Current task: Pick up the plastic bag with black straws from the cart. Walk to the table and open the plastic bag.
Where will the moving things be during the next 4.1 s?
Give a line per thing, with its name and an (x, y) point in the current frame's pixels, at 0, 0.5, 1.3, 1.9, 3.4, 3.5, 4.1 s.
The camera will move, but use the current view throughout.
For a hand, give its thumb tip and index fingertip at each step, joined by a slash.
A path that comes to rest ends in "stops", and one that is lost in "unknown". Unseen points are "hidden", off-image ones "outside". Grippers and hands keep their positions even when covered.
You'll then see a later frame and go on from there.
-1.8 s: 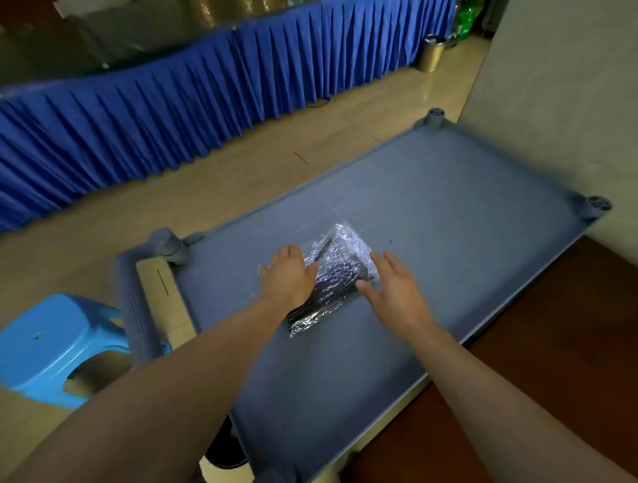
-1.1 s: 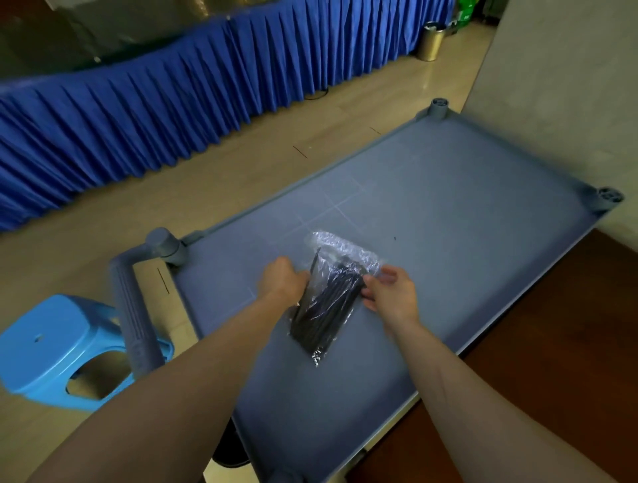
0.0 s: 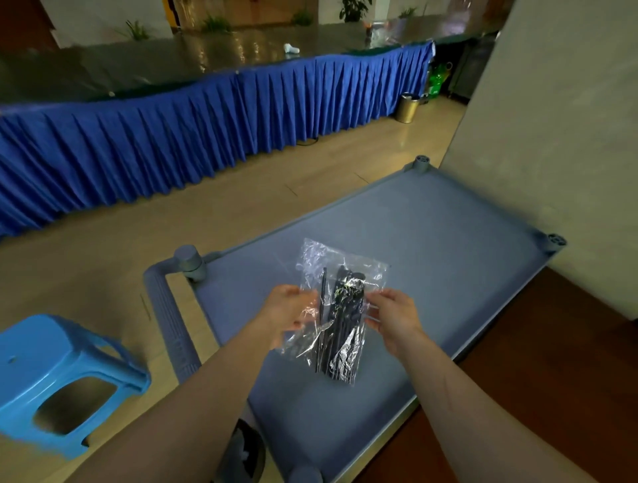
clear plastic bag: (334, 311) (357, 315) (541, 387) outside outside outside outside
left hand: (317, 292)/(313, 294) (333, 297)/(332, 301) (501, 330)/(497, 342) outside outside outside outside
right hand: (366, 296)/(368, 297) (402, 298)/(396, 306) (633, 394)/outside outside unknown

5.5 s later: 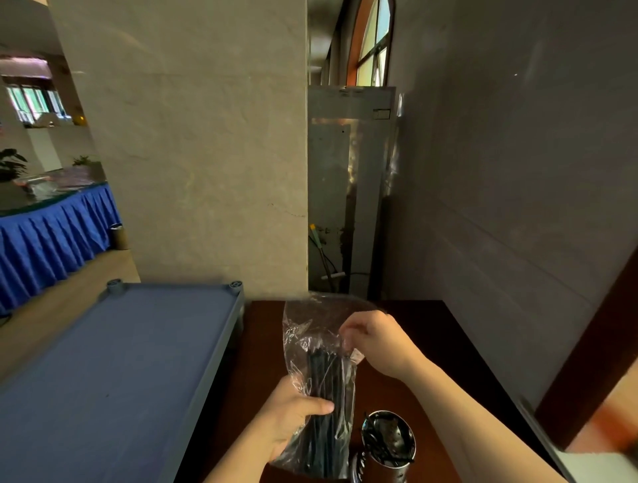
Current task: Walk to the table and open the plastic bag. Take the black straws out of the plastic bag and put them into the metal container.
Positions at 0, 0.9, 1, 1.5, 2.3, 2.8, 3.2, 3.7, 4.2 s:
clear plastic bag: (321, 383) (323, 395) (323, 398) (318, 404) (325, 397) (321, 395) (322, 394) (320, 399) (325, 398)
bundle of black straws: hidden hidden hidden (334, 362) (334, 366) (336, 354) (349, 339) (399, 316) (410, 381)
bundle of black straws: hidden hidden hidden hidden hidden hidden (316, 415) (305, 426) (317, 430)
left hand: (331, 418)/(327, 382) (332, 406)/(337, 384) (332, 409)/(337, 386) (335, 422)/(336, 392) (338, 413)/(343, 388) (336, 412)/(339, 386) (336, 416)/(340, 397) (325, 426)/(331, 406) (335, 426)/(338, 410)
right hand: (349, 328)/(339, 334) (323, 361)/(328, 347) (324, 364)/(328, 352) (327, 337)/(331, 331) (316, 344)/(323, 344) (321, 330)/(332, 337) (338, 303)/(352, 317) (395, 272)/(400, 290) (400, 337)/(415, 355)

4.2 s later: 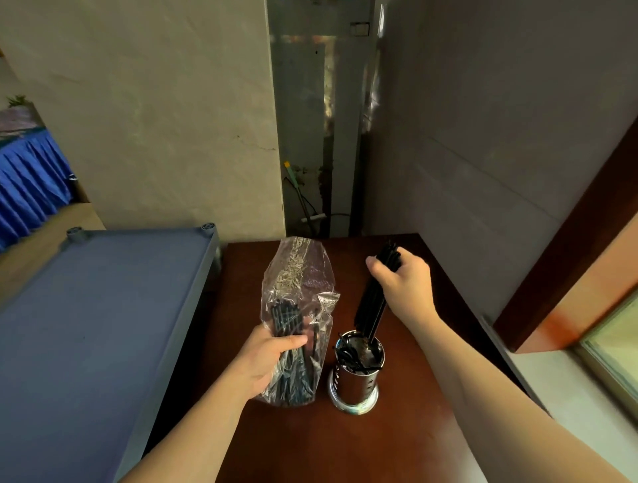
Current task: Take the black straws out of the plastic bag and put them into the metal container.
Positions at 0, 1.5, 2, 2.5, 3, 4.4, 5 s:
clear plastic bag: (297, 321) (310, 320) (308, 318) (306, 315) (297, 319) (290, 342) (288, 347)
bundle of black straws: (377, 297) (360, 349) stops
bundle of black straws: (290, 349) (308, 351) (307, 349) (302, 346) (295, 346) (290, 359) (286, 360)
left hand: (307, 344)/(310, 330) (321, 342)/(329, 333) (319, 339)/(323, 328) (316, 336)/(320, 325) (307, 332)/(312, 322) (309, 347)/(307, 343) (315, 355)/(311, 327)
right hand: (370, 259)/(384, 275) (358, 347)/(365, 350) (356, 344)/(362, 323) (366, 283)/(358, 277) (320, 293)/(305, 265) (290, 310)/(289, 290) (284, 309)/(280, 306)

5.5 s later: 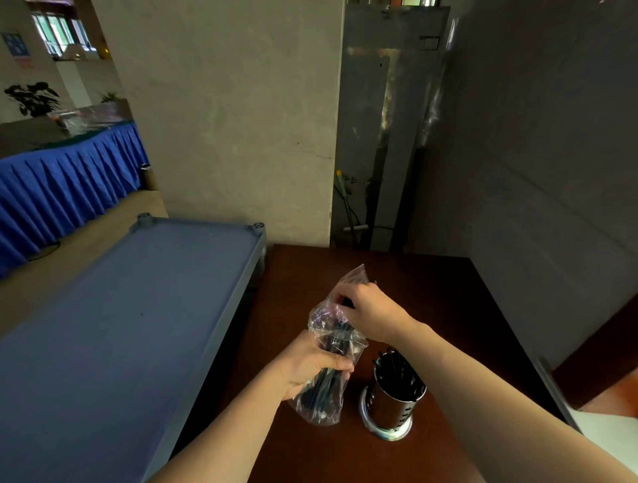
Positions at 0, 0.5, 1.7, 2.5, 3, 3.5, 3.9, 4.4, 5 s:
clear plastic bag: (329, 351) (331, 350) (328, 351) (332, 345) (338, 342) (322, 356) (304, 369) (267, 364) (271, 366)
bundle of black straws: (331, 354) (345, 338) (440, 335) (412, 367) (397, 374) (392, 373) (392, 373) (393, 371) (402, 371)
left hand: (350, 368)/(352, 357) (348, 376)/(352, 360) (340, 375)/(342, 361) (349, 366)/(351, 352) (362, 361)/(360, 345) (346, 357)/(338, 349) (317, 371)/(304, 353) (281, 368)/(257, 339) (345, 357)/(333, 312)
right hand: (338, 305)/(332, 307) (351, 294)/(357, 298) (453, 291)/(464, 300) (407, 335)/(419, 340) (396, 359)/(405, 359) (392, 368)/(398, 359) (389, 370)/(393, 349) (392, 377)/(398, 343) (412, 413)/(442, 343)

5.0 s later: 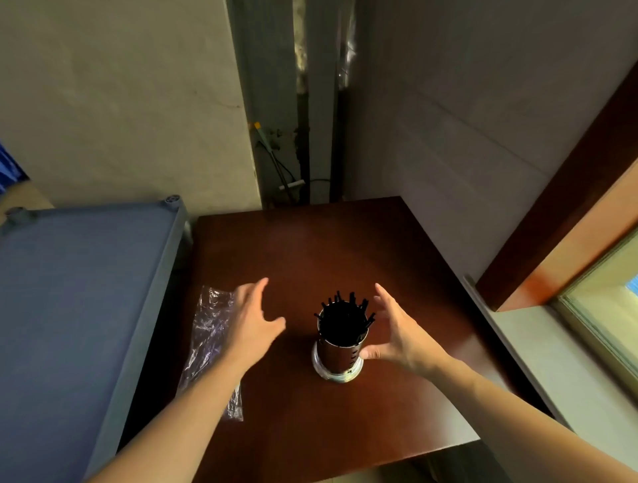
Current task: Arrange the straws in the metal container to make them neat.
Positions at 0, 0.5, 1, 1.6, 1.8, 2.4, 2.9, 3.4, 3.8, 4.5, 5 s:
left hand: (285, 319)/(265, 277) (351, 350)/(330, 281) (340, 320)/(341, 287) (341, 300)/(341, 287) (338, 302)/(337, 285) (341, 342)/(326, 284) (323, 327)/(325, 293) (322, 324)/(322, 282) (328, 319)/(329, 280) (327, 291)/(327, 268) (375, 281)/(374, 282)
right hand: (355, 356)/(376, 283) (346, 354)/(363, 284) (347, 328)/(341, 293) (350, 306)/(349, 294) (348, 308)/(348, 295) (371, 337)/(368, 293) (352, 303)/(348, 279) (348, 283)/(352, 272) (371, 323)/(369, 299) (360, 290)/(359, 293) (362, 256)/(360, 257)

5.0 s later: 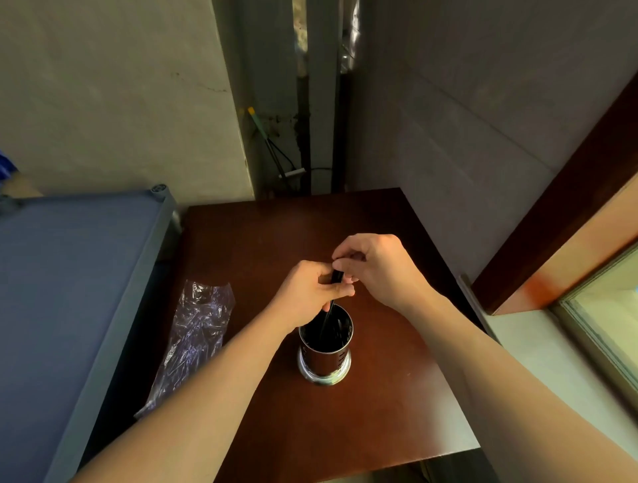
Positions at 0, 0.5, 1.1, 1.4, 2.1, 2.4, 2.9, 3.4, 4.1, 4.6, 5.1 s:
few black straws: (332, 297) (323, 265) (345, 270) (380, 271) (349, 319) (347, 321) hidden hidden hidden hidden hidden
few black straws: hidden hidden hidden hidden hidden hidden hidden hidden (303, 297) (319, 281) (332, 281)
left hand: (353, 286)/(352, 287) (301, 240)/(310, 245) (319, 259)/(323, 261) (265, 259)/(267, 259) (285, 290)/(288, 278) (302, 315)/(308, 289) (311, 314)/(311, 296) (310, 308)/(312, 303) (293, 258)/(300, 263) (266, 241)/(272, 238) (273, 282)/(279, 277)
right hand: (338, 259)/(336, 259) (383, 301)/(373, 293) (366, 266)/(354, 261) (388, 259)/(383, 263) (345, 317)/(351, 320) (342, 324)/(345, 324) (339, 331)/(346, 304) (333, 317)/(345, 282) (322, 314)/(320, 328) (293, 286)/(285, 283) (345, 261)/(333, 272)

